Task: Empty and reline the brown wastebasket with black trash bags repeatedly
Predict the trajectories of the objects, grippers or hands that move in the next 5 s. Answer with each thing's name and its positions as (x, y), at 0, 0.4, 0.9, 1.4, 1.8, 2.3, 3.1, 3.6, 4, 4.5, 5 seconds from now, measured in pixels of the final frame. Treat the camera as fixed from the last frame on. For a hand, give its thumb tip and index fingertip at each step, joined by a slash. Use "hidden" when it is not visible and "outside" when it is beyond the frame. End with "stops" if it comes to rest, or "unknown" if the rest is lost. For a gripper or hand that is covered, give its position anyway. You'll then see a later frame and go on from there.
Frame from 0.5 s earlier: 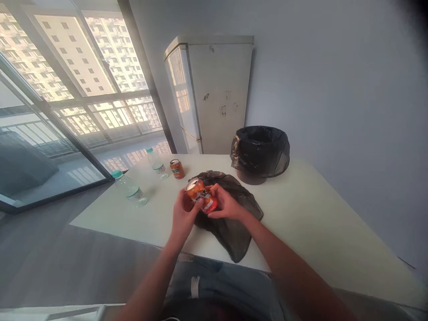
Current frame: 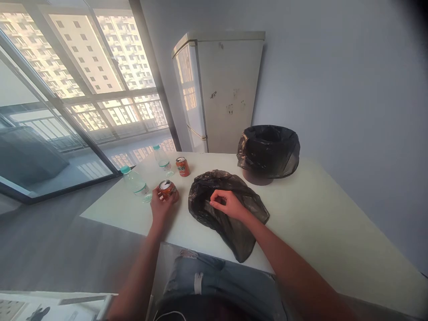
black trash bag: (227, 214) (223, 212) (226, 233) (222, 242) (198, 236) (187, 237) (259, 181) (214, 220) (253, 226) (279, 230) (276, 232)
left hand: (176, 193)/(165, 186) (171, 196)/(166, 193) (195, 209)/(196, 209) (192, 212)/(190, 213) (147, 219)/(152, 211) (186, 227)/(169, 193) (202, 229)/(198, 232) (288, 251)/(281, 224) (306, 255)/(297, 228) (224, 219)/(213, 203) (390, 279)/(376, 248)
right hand: (211, 202)/(213, 204) (226, 183)/(225, 182) (230, 215)/(219, 215) (222, 193)/(222, 193) (231, 188)/(231, 186) (222, 203)/(222, 205) (342, 102)/(356, 104) (284, 231)/(286, 232) (348, 254)/(344, 251) (372, 252)/(369, 253) (375, 254)/(365, 254)

